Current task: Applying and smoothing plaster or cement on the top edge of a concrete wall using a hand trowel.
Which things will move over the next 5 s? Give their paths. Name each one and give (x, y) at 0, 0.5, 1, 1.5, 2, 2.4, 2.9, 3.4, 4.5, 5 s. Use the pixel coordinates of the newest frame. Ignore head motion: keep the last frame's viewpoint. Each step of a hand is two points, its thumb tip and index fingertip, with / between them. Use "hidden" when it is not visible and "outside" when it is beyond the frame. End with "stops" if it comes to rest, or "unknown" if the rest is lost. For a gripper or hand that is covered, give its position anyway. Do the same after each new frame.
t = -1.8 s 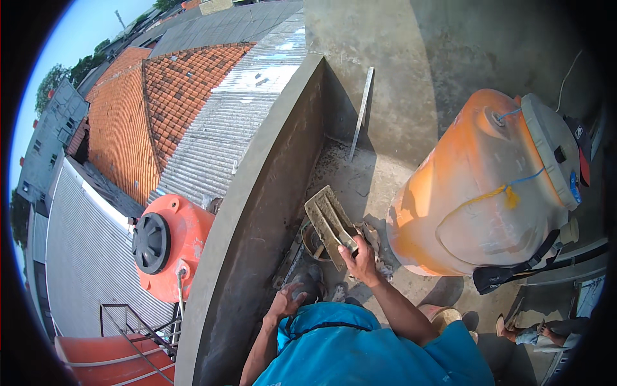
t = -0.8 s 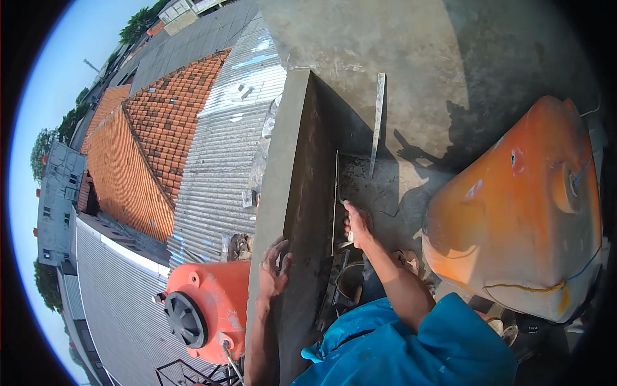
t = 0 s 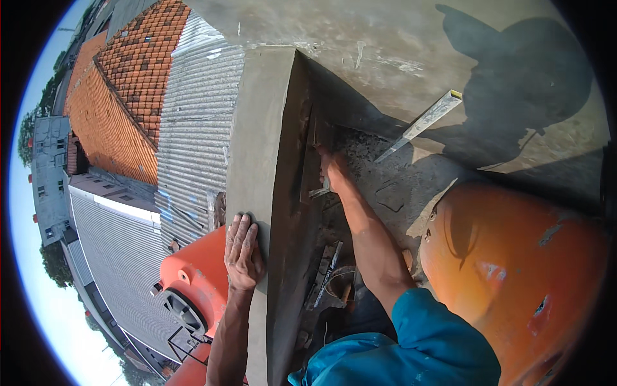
long rectangular plastering trowel: (312, 154) (309, 159) (284, 181) (287, 146) (291, 140) (318, 154) (308, 100) (309, 100) (325, 89) (317, 114)
left hand: (250, 240)/(253, 225) (248, 240)/(251, 224) (249, 239)/(252, 224) (249, 241)/(251, 225) (249, 243)/(251, 229) (248, 244)/(250, 230) (252, 249)/(253, 235) (252, 249)/(253, 233) (262, 240)/(259, 224) (263, 239)/(259, 223)
right hand: (315, 147)/(316, 166) (314, 148)/(315, 167) (288, 186)/(291, 196) (298, 142)/(299, 159) (299, 131)/(308, 154) (326, 153)/(329, 167) (321, 96)/(326, 110) (325, 101)/(330, 114) (331, 89)/(351, 73) (324, 117)/(343, 95)

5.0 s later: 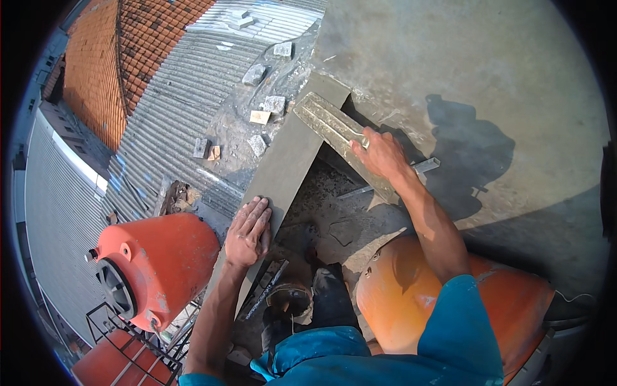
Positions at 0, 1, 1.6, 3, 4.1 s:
long rectangular plastering trowel: (347, 142) (348, 138) (351, 160) (283, 222) (302, 239)
left hand: (264, 226)/(268, 210) (262, 224)/(266, 208) (337, 324)/(339, 312) (233, 297)/(227, 285) (249, 338)/(243, 329)
right hand: (354, 146)/(368, 136) (358, 142)/(375, 137) (354, 164)/(371, 159) (295, 229)/(315, 220) (305, 249)/(328, 238)

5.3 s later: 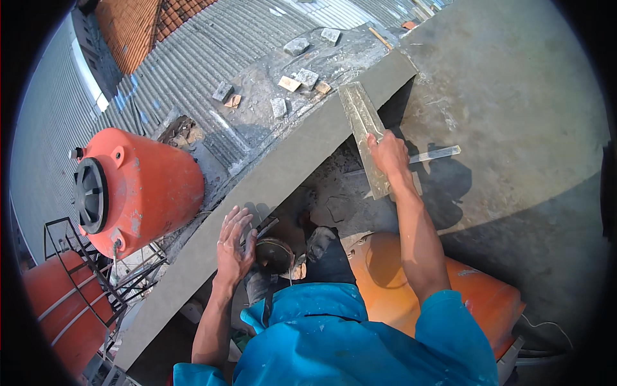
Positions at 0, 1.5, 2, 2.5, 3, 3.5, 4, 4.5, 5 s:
long rectangular plastering trowel: (369, 135) (310, 175) (319, 164) (343, 147) (345, 141) (340, 140) (342, 135) (363, 120) (370, 117)
left hand: (251, 233)/(249, 218) (253, 202)/(266, 186) (250, 197)/(262, 186) (250, 198)/(261, 188) (247, 200)/(257, 190) (244, 198)/(254, 191) (239, 202)/(248, 193) stops
right hand: (369, 137)/(384, 140) (323, 175)/(313, 190) (325, 168)/(315, 184) (350, 148)/(340, 163) (355, 140)/(346, 155) (347, 138)/(339, 152) (349, 134)/(338, 142) (369, 119)/(362, 132) (378, 116)/(371, 128)

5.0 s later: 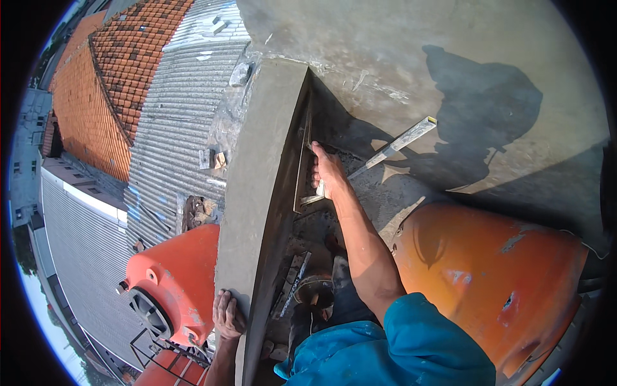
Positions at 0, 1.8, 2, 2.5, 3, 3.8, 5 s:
long rectangular plastering trowel: (306, 150) (296, 162) (301, 149) (289, 145) (290, 161) (291, 167) (295, 144)
right hand: (314, 141)/(315, 161) (303, 155)/(308, 176) (308, 145)/(307, 164) (303, 139)/(303, 161) (296, 161)/(296, 181) (289, 171)/(286, 189) (297, 146)/(301, 168)

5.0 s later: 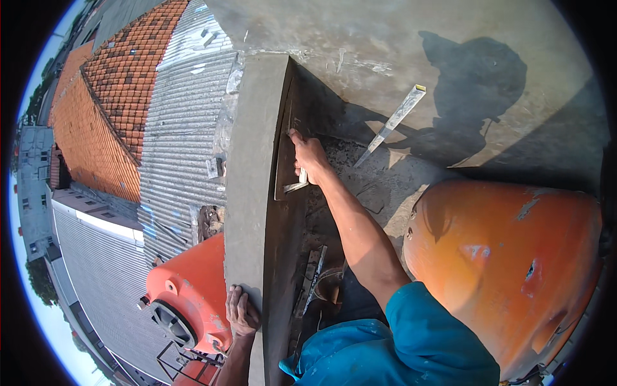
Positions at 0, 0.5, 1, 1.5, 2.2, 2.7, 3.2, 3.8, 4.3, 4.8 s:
long rectangular plastering trowel: (286, 137) (289, 172) (274, 195) (285, 140) (282, 193) (351, 122) (338, 91) (325, 87) (317, 86) (326, 83)
right hand: (288, 139)/(295, 160) (300, 167)/(303, 189) (280, 178)/(280, 193) (289, 140)/(289, 158) (289, 187)/(289, 204) (363, 126)/(376, 117) (345, 83)/(361, 77) (330, 76)/(346, 69) (322, 76)/(338, 70) (332, 66)/(341, 66)

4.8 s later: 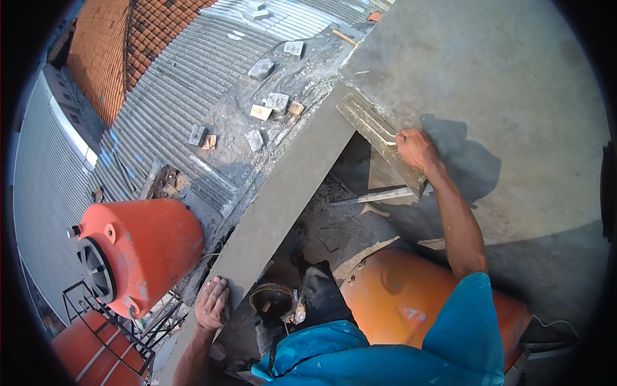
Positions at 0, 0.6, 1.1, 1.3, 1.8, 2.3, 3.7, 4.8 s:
long rectangular plastering trowel: (383, 140) (383, 139) (390, 146) (384, 136) (363, 155) (350, 164) (379, 177) (352, 207)
right hand: (397, 133)/(399, 134) (398, 131)/(400, 133) (407, 143)/(408, 144) (400, 133)/(401, 134) (384, 153)/(386, 154) (360, 162)/(355, 179) (384, 180)/(396, 177) (358, 207)/(374, 205)

